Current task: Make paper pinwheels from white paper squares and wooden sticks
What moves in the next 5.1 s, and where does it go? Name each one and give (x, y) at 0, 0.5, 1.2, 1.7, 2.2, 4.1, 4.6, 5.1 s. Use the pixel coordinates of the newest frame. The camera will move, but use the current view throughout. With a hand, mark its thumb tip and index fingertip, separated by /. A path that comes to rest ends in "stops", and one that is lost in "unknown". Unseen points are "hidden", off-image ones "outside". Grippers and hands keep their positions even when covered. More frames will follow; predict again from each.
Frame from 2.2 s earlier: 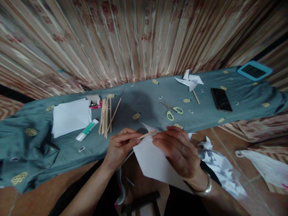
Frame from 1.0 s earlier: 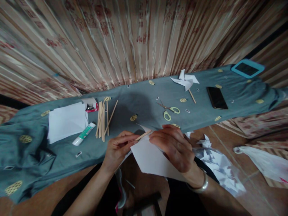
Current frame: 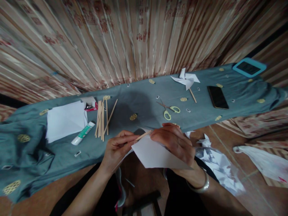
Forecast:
large white paper pinwheel on a wooden stick: (149, 148) (150, 147) (150, 146) (150, 144) (147, 142) (122, 105) (126, 101) (127, 103)
left hand: (140, 143)/(139, 138) (139, 141)/(138, 137) (139, 141)/(138, 137) (136, 140)/(139, 136) (132, 141)/(139, 137) (127, 125)/(124, 118) (129, 129)/(129, 124) (130, 131)/(127, 126)
right hand: (159, 147)/(151, 141) (158, 148)/(151, 140) (156, 148)/(152, 140) (159, 142)/(154, 137) (160, 140)/(153, 138) (123, 148)/(124, 151) (127, 142)/(127, 145) (149, 116)/(148, 113)

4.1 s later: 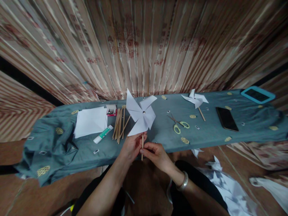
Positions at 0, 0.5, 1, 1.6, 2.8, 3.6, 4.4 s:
large white paper pinwheel on a wooden stick: (143, 114) (147, 111) (148, 113) (148, 114) (147, 114) (150, 116) (151, 118)
left hand: (146, 131)/(143, 125) (148, 134)/(146, 130) (148, 136)/(144, 132) (148, 136)/(145, 133) (149, 137)/(146, 132) (150, 139)/(149, 135) (150, 141)/(147, 135)
right hand: (140, 150)/(139, 154) (143, 146)/(142, 149) (165, 126)/(163, 124) (158, 128)/(159, 123) (157, 132)/(157, 128) (171, 123)/(172, 118) (164, 128)/(166, 120)

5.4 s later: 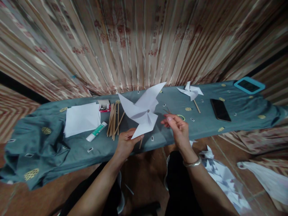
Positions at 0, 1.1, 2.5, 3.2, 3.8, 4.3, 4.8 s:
left hand: (144, 136)/(144, 133) (145, 135)/(142, 131) (147, 138)/(147, 136) (146, 136)/(143, 131) (147, 135)/(145, 132) (150, 139)/(149, 136) (146, 136)/(143, 131)
right hand: (165, 118)/(163, 117) (156, 125)/(157, 118) (167, 119)/(169, 111) (156, 126)/(155, 130) (148, 133)/(146, 138) (165, 119)/(165, 112) (161, 123)/(160, 119)

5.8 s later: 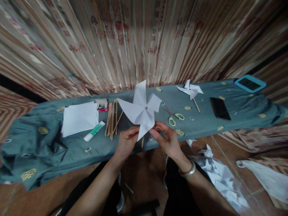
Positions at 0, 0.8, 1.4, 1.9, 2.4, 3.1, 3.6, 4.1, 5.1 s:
large white paper pinwheel on a wooden stick: (145, 110) (150, 97) (190, 86) (188, 90) (187, 91) stops
left hand: (147, 134)/(146, 130) (149, 130)/(146, 121) (145, 133)/(142, 125) (143, 139)/(142, 130) (145, 144)/(144, 136) (145, 157)/(145, 161) (147, 172)/(148, 175) (149, 176)/(152, 176) (150, 178)/(147, 178)
right hand: (149, 131)/(148, 125) (151, 133)/(152, 133) (188, 106)/(189, 109) (189, 106)/(190, 108) (191, 105)/(194, 106) (118, 111)/(118, 114) (112, 112)/(112, 114) (101, 107)/(101, 108) (83, 125)/(87, 126)

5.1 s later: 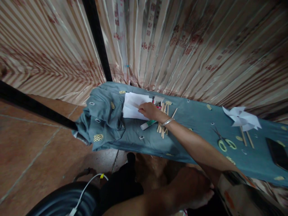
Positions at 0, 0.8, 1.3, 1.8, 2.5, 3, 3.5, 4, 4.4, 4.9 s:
white paper square: (137, 106) (157, 94) (215, 124) (194, 137) (198, 135) (193, 135) (192, 134) (194, 134) stops
left hand: (214, 193)/(204, 191) (205, 181)/(206, 186) (198, 152)/(203, 146) (181, 143)/(187, 137) (195, 147)/(203, 139) (193, 158)/(195, 143) (192, 156)/(194, 142) (190, 155)/(194, 142) (190, 154)/(193, 142) (182, 155)/(187, 141)
right hand: (139, 111)/(140, 113) (171, 97)/(170, 103) (223, 139)/(215, 133) (208, 155)/(202, 151) (206, 140)/(203, 134) (203, 138)/(201, 132) (203, 137)/(200, 132) (199, 142)/(198, 132) (211, 146)/(210, 136) (219, 150)/(214, 139)

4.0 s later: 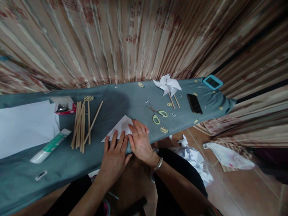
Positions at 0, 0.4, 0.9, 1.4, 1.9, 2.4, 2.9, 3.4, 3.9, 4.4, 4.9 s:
white paper square: (125, 128) (124, 128) (126, 129) (127, 129) (129, 134) (125, 134) (124, 135) (126, 140) (129, 137) (127, 134) (124, 133)
left hand: (128, 152)/(128, 137) (126, 152)/(125, 137) (116, 160)/(115, 143) (116, 160)/(115, 144) (121, 153)/(117, 137) (123, 143)/(114, 126) (117, 146)/(120, 141) (109, 148)/(112, 149) (118, 151)/(126, 147) (119, 153)/(122, 149) (119, 150)/(120, 135)
right hand: (129, 136)/(128, 125) (143, 131)/(141, 121) (151, 131)/(146, 122) (151, 131)/(145, 124) (140, 136)/(141, 127) (137, 140)/(135, 133) (135, 144)/(127, 144) (141, 143)/(131, 137) (141, 145)/(132, 140) (139, 142)/(133, 139) (132, 135)/(129, 130)

